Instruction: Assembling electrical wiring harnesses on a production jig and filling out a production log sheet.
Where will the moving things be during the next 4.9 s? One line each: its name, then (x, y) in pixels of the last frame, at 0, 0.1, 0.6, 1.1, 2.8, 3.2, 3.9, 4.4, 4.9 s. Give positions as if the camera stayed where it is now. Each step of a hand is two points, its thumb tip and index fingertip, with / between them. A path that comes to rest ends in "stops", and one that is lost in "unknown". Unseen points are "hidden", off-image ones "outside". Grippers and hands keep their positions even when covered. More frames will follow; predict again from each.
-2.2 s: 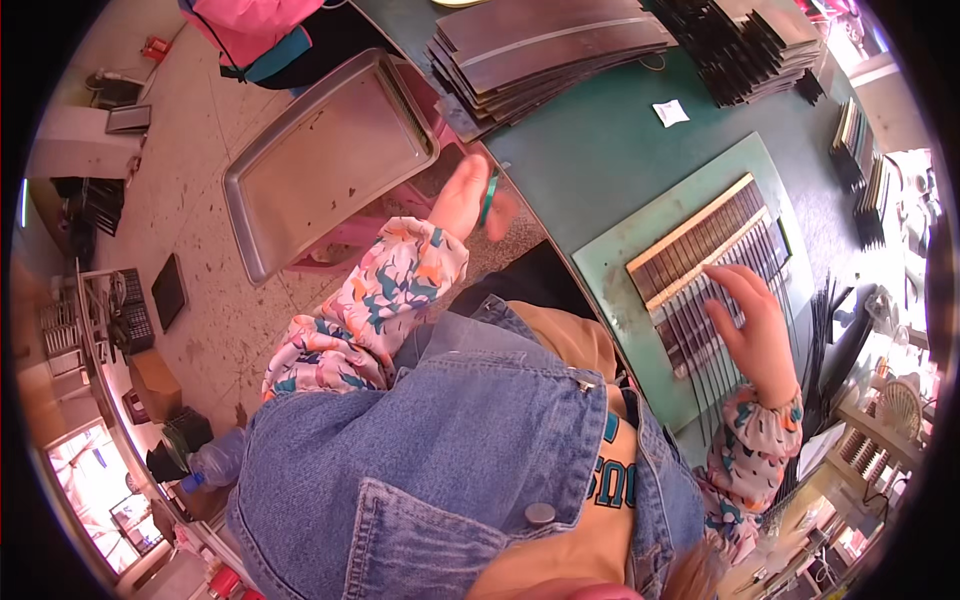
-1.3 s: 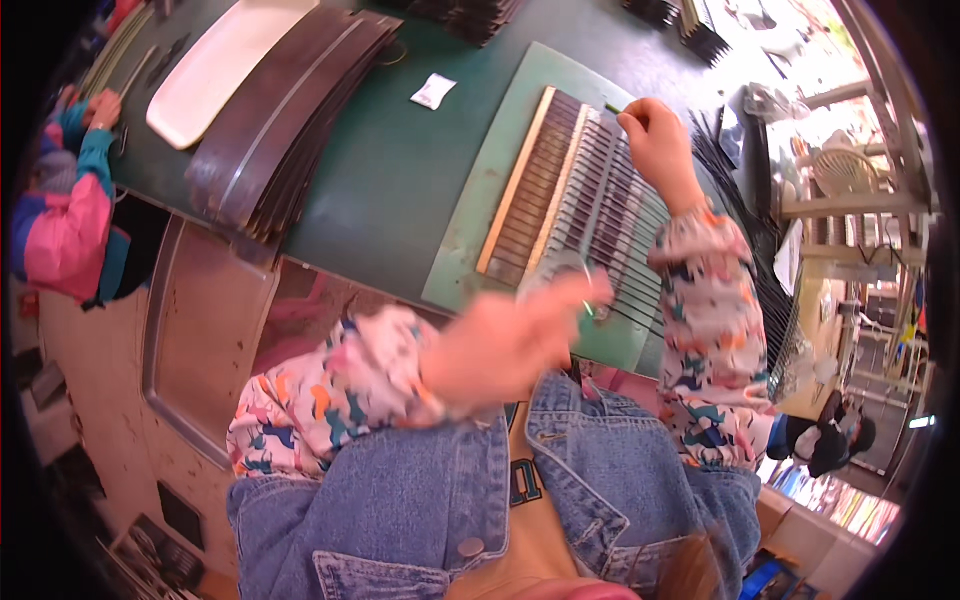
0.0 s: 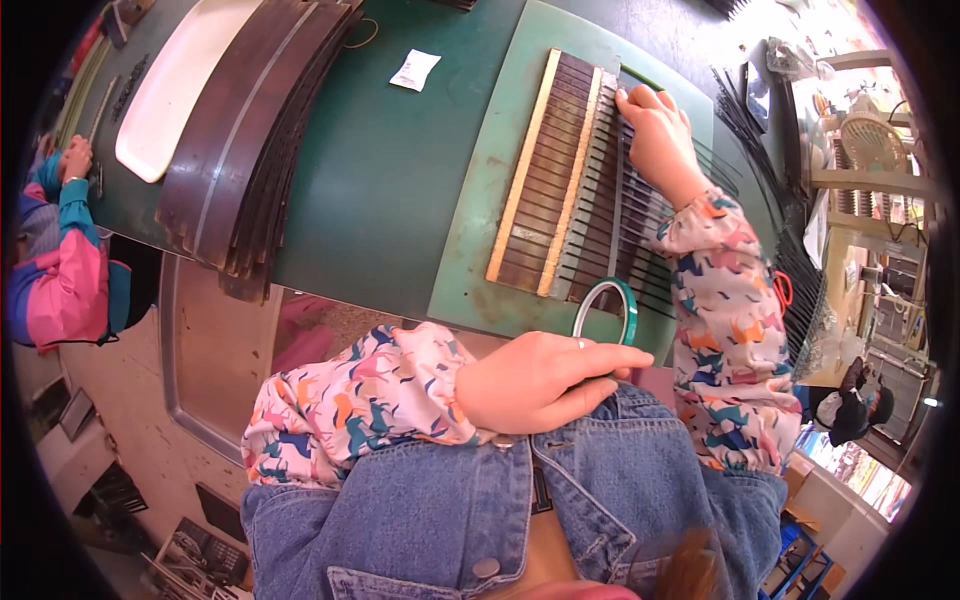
green tape roll: (605, 316) (602, 314) (607, 313) (604, 314) (590, 363) (583, 376) (572, 375) (587, 359) (531, 356)
left hand: (600, 391)/(643, 355) (603, 388)/(643, 354) (609, 394)/(642, 366) (610, 388)/(634, 371) (595, 419)/(620, 391) (584, 455)/(606, 427) (581, 437)/(599, 420) (590, 410)/(607, 404) (521, 309)/(540, 312)
right hand: (637, 130)/(613, 99) (638, 133)/(613, 104) (636, 151)/(614, 121) (628, 174)/(610, 140) (607, 237)/(595, 204) (605, 247)/(593, 217) (594, 283)/(589, 250) (583, 318)/(583, 281) (773, 295)/(778, 273)

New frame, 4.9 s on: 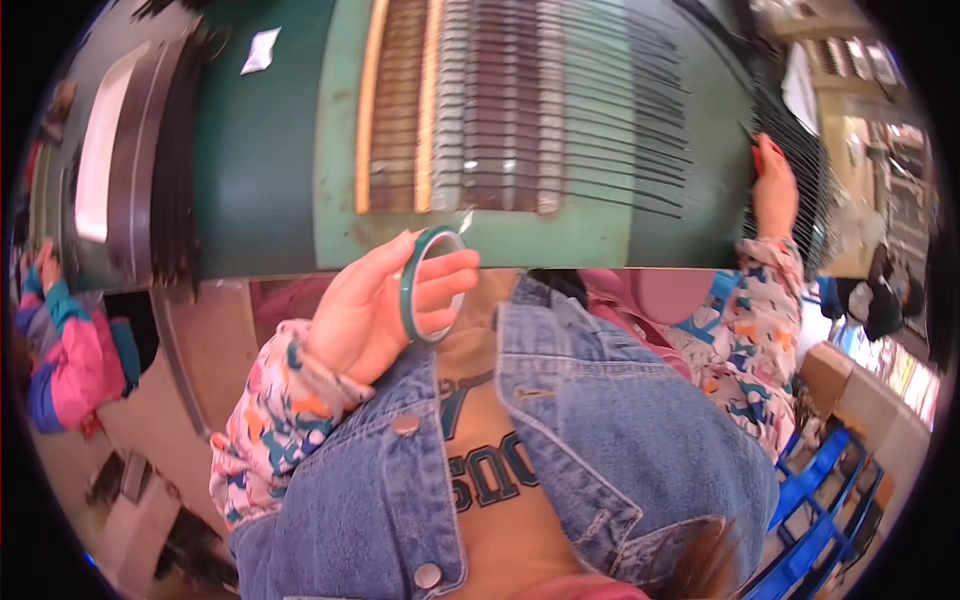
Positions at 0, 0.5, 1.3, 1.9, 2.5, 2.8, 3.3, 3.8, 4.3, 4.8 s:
green tape roll: (434, 283) (439, 288) (494, 255) (569, 250) (552, 258) (552, 257) (551, 252) (558, 247) (561, 245) (551, 242)
red-handled scissors: (759, 151) (524, 204) (726, 166) stops
left hand: (396, 232)/(440, 231) (399, 216)/(472, 231) (502, 235)/(512, 182) (572, 392)/(629, 308) (563, 368)/(609, 287) (563, 359)/(606, 284) (564, 354)/(610, 284) (572, 356)/(616, 291) (579, 346)/(617, 282) (577, 336)/(605, 281)
right hand: (768, 166)/(768, 139) (540, 218)/(508, 193) (536, 135)/(531, 139) outside outside outside (570, 29)/(537, 3) (571, 53)/(535, 24) (566, 66)/(533, 36) (572, 93)/(534, 62)

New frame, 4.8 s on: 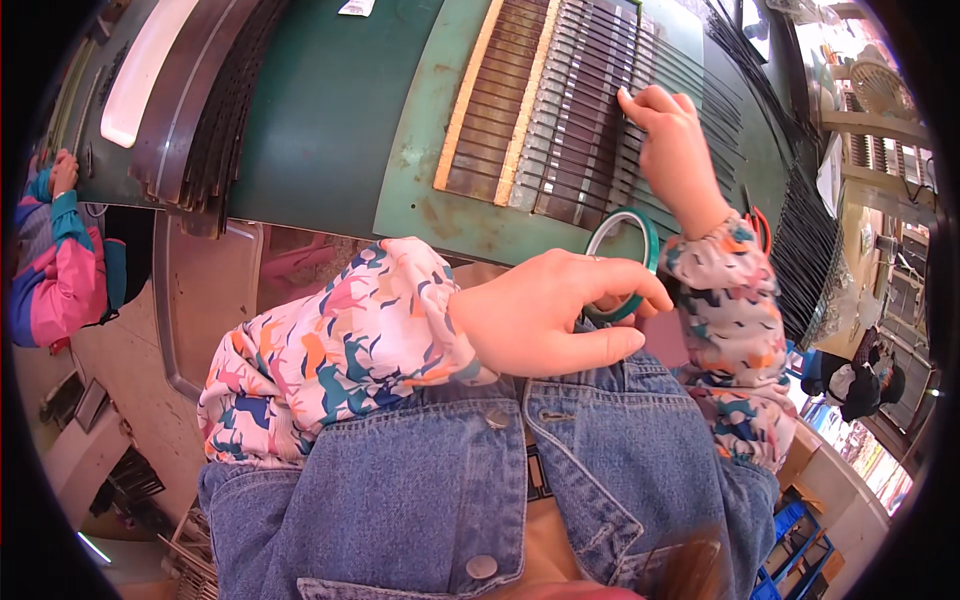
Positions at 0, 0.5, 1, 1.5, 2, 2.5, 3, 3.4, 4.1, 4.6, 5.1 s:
green tape roll: (621, 264) (615, 264) (595, 322) (591, 322) (588, 315) (597, 319) (607, 322) (567, 305) (568, 313) (286, 271) (295, 258)
red-handled scissors: (758, 226) (758, 226) (758, 226) (758, 226) (758, 226) (758, 226) (758, 226) (746, 231) (629, 235) (684, 202) (725, 176)
left hand: (629, 351)/(657, 308) (623, 349)/(646, 315) (594, 409)/(614, 387) (591, 394)/(615, 372) (590, 393)/(615, 368) (598, 389)/(621, 367) (604, 308)/(620, 279) (528, 226)/(584, 259) (546, 235)/(593, 258) (274, 225)/(296, 232) (291, 231)/(282, 223)
right hand: (643, 136)/(619, 99) (628, 162)/(606, 128) (620, 184)/(605, 149) (624, 205)/(614, 177) (617, 196)/(614, 183) (609, 233)/(604, 193) (590, 266)/(590, 229) (756, 237)/(760, 210) (637, 257)/(620, 233) (680, 90)/(671, 52) outside/(609, 7)

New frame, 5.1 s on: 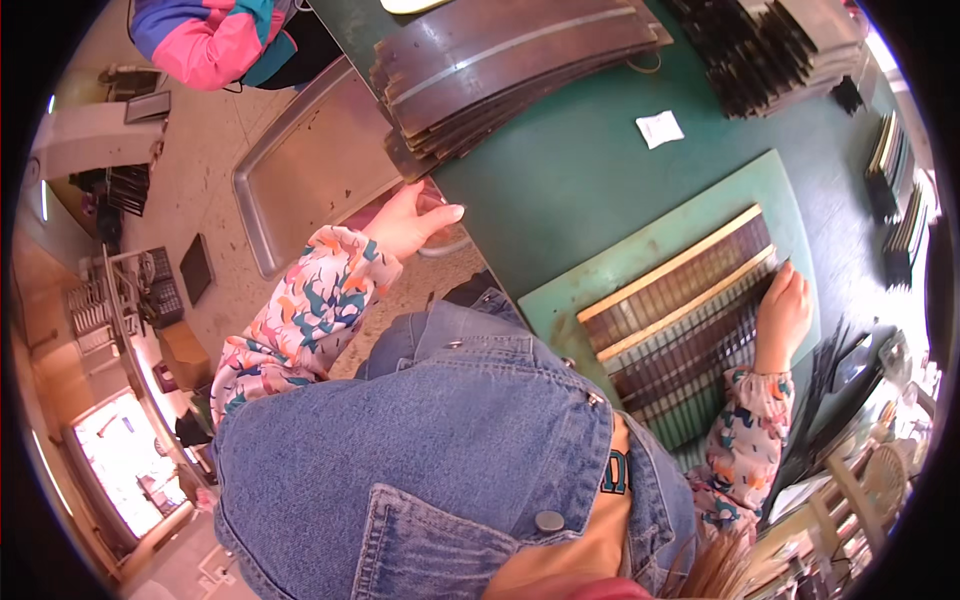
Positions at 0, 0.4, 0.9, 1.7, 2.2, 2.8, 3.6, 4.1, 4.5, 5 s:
red-handled scissors: (734, 453) (760, 455) stops
brown plate with taped black wires: (696, 345) (722, 379) (725, 510) (795, 482) stops
brown rectangular plate: (507, 57) (507, 57) (492, 15) (725, 313) (698, 335) stops
bundle of thin black wires: (826, 375) (826, 375) (826, 375) (826, 375) (826, 375) (801, 393) (838, 465) (825, 412) (781, 381) (782, 368)
left hand: (456, 212)/(451, 193) (454, 187)/(435, 182) (467, 10)/outside (724, 299)/(729, 266) (800, 466)/(746, 549) (808, 485)/(736, 594) (831, 452)/outside (739, 350)/(766, 321) (752, 368)/(765, 331) (750, 317)/(745, 308)
right hand: (780, 268)/(782, 277) (821, 359)/(815, 355) (680, 590)/(688, 580) (748, 393)/(765, 363) (717, 351)/(745, 341) (788, 413)/(795, 413) (864, 487)/(869, 475) (817, 402)/(817, 407) (756, 385)/(754, 383) (757, 365)/(759, 367)

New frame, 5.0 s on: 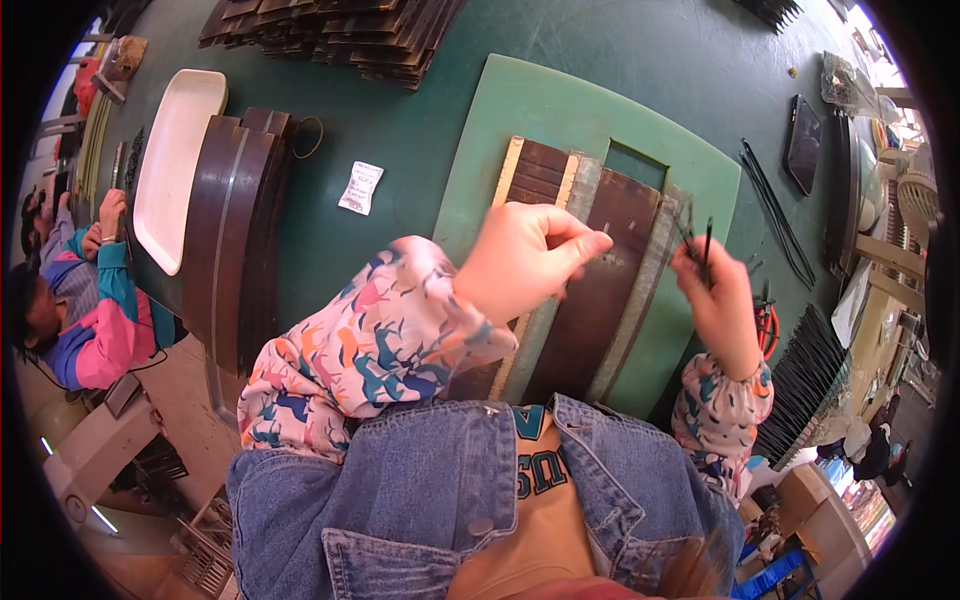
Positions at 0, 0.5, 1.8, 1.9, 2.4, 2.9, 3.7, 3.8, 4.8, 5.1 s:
bundle of thin black wires: (698, 258) (660, 183) (648, 197) (645, 196) (743, 223) (674, 211) (713, 237) (750, 249) (636, 218) (635, 221)
left hand: (605, 248)/(597, 236) (567, 234)/(574, 202) (556, 244)/(572, 211) (556, 243)/(571, 211) (559, 240)/(569, 198) (557, 248)/(571, 215) (554, 250)/(571, 207) (555, 251)/(573, 207) (552, 269)/(567, 235) (552, 268)/(569, 235)
right hand: (674, 264)/(680, 261) (651, 210)/(661, 208) (634, 215)/(643, 215) (630, 214)/(641, 214) (726, 232)/(727, 241) (658, 232)/(666, 226) (696, 238)/(705, 231) (736, 249)/(744, 245) (619, 239)/(631, 245) (618, 237)/(635, 243)

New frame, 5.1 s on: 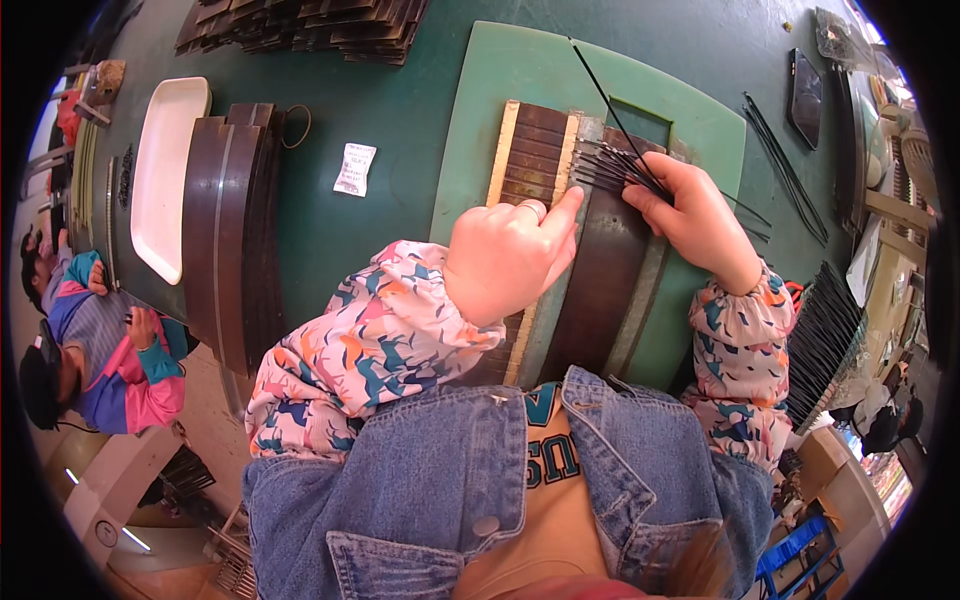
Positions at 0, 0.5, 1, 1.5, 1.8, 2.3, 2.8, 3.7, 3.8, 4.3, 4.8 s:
bundle of thin black wires: (642, 175) (639, 173) (740, 211) (643, 188) (721, 217) (657, 208) (640, 199) (697, 240) (694, 237) (830, 297) (818, 262)
left hand: (560, 230)/(575, 195) (557, 228)/(575, 183) (555, 227)/(572, 188) (556, 236)/(574, 201) (549, 232)/(569, 191) (551, 245)/(567, 218) (554, 245)/(572, 209) (545, 255)/(563, 225) (546, 255)/(563, 226) (551, 256)/(570, 218) (546, 254)/(565, 217)
right hand: (626, 194)/(643, 200) (635, 192)/(645, 187) (717, 226)/(719, 221) (624, 209)/(629, 205) (703, 234)/(713, 235) (638, 233)/(649, 230) (625, 227)/(639, 227) (675, 252)/(683, 250) (672, 250)/(685, 253) (820, 298)/(821, 309) (803, 252)/(795, 245)

